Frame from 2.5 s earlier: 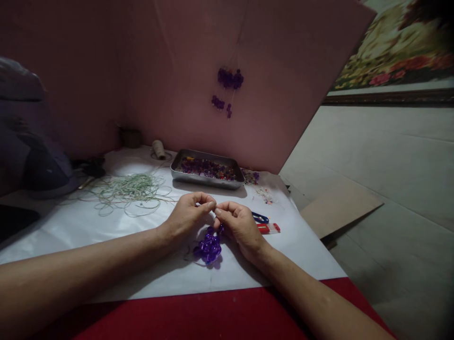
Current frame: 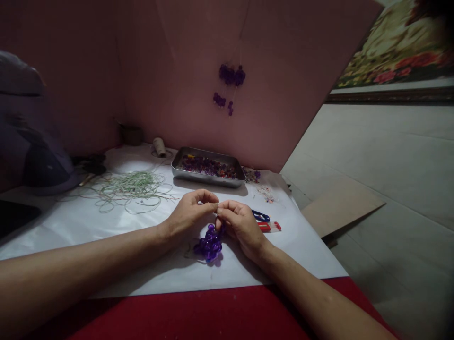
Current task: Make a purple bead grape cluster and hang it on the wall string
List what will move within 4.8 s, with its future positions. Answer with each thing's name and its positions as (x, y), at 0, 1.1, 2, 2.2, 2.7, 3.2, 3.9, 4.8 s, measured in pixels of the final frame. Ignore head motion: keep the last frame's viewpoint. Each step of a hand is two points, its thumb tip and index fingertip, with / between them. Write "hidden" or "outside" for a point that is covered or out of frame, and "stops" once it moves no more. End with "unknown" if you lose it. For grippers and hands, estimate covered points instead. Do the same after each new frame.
purple bead grape cluster: (209, 246) (209, 246) (205, 255) (205, 251) (204, 238) (212, 208) (232, 166) (252, 190)
left hand: (220, 206)/(217, 204) (220, 204)/(217, 205) (197, 198)/(203, 190) (198, 197)/(203, 189) (202, 199)/(207, 191) (220, 192)/(223, 210) (222, 175)/(236, 183) (260, 138)/(240, 156)
right hand: (216, 210)/(218, 215) (217, 206)/(219, 212) (196, 263)/(190, 256) (192, 251)/(189, 254) (200, 229)/(198, 236) (222, 173)/(222, 188) (243, 113)/(242, 136) (250, 154)/(251, 174)

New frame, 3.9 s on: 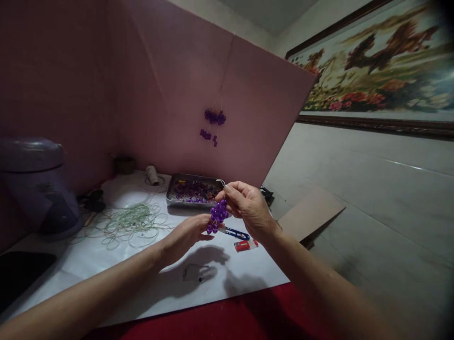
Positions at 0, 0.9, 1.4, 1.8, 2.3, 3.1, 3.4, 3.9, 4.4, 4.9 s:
purple bead grape cluster: (219, 212) (232, 232) (232, 236) (230, 232) (232, 227) (254, 209) (257, 205) (250, 198) (234, 206) (233, 217)
left hand: (212, 216)/(222, 219) (235, 197)/(224, 205) (244, 196)/(230, 205) (241, 203)/(232, 206) (241, 204)/(239, 209) (261, 181)/(264, 183) (269, 177)/(267, 179) (253, 208)/(248, 195) (235, 208)/(233, 205) (234, 220)/(226, 218)
right hand: (223, 185)/(224, 195) (230, 207)/(232, 217) (235, 207)/(237, 212) (236, 205)/(238, 213) (238, 203)/(239, 210) (257, 192)/(257, 188) (259, 187)/(258, 189) (258, 178)/(257, 180) (245, 190)/(245, 193) (243, 206)/(243, 208)

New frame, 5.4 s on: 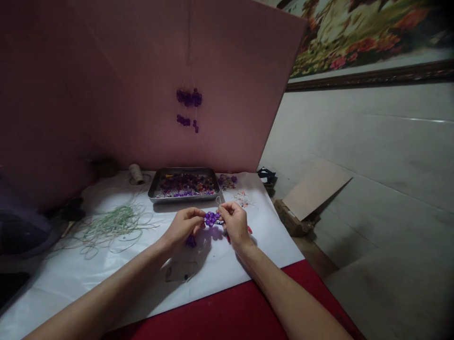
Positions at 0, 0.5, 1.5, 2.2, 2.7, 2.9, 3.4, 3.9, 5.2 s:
left hand: (206, 220)/(206, 218) (203, 224)/(203, 220) (202, 227)/(207, 221) (202, 226)/(201, 226) (197, 225)/(199, 228) (199, 226)/(200, 225) (194, 222)/(199, 223) (195, 221)/(199, 224) (200, 228)/(203, 231)
right hand: (219, 206)/(220, 209) (218, 215)/(218, 218) (218, 215)/(217, 219) (222, 216)/(219, 219) (222, 217)/(219, 219) (222, 216)/(219, 219) (221, 216)/(219, 219) (217, 220)/(217, 224) (223, 223)/(217, 223)

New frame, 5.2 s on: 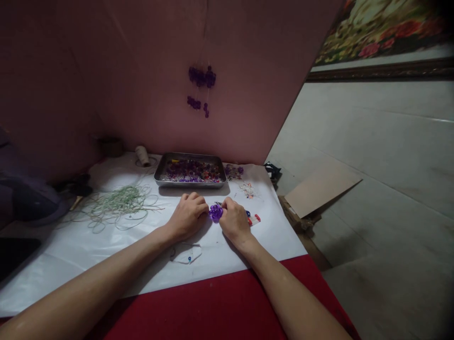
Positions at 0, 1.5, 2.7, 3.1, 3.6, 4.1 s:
right hand: (227, 211)/(221, 211) (219, 202)/(215, 207) (217, 205)/(211, 208) (214, 214)/(211, 208) (216, 215)/(210, 205) (219, 217)/(211, 206)

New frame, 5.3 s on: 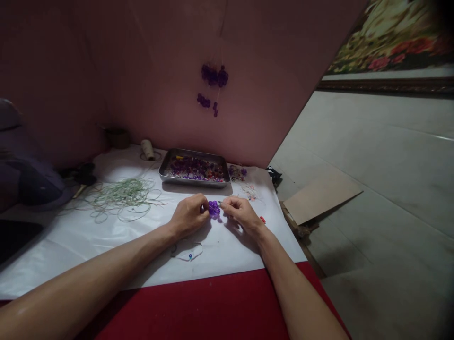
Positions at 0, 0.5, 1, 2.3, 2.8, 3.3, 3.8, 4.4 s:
purple bead grape cluster: (214, 210) (215, 210) (217, 210) (217, 209) (214, 206) (214, 208) (215, 189) (211, 176)
left hand: (205, 210)/(207, 211) (205, 209)/(209, 211) (206, 208)/(209, 213) (204, 207)/(209, 207) (207, 208)/(215, 200) (209, 208)/(218, 201) (211, 190)/(219, 183) (214, 177)/(218, 176)
right hand: (220, 203)/(228, 212) (216, 206)/(219, 201) (217, 212)/(215, 205) (224, 200)/(226, 197) (223, 190)/(225, 191) (215, 169)/(219, 172) (221, 136)/(226, 140) (253, 123)/(259, 129)

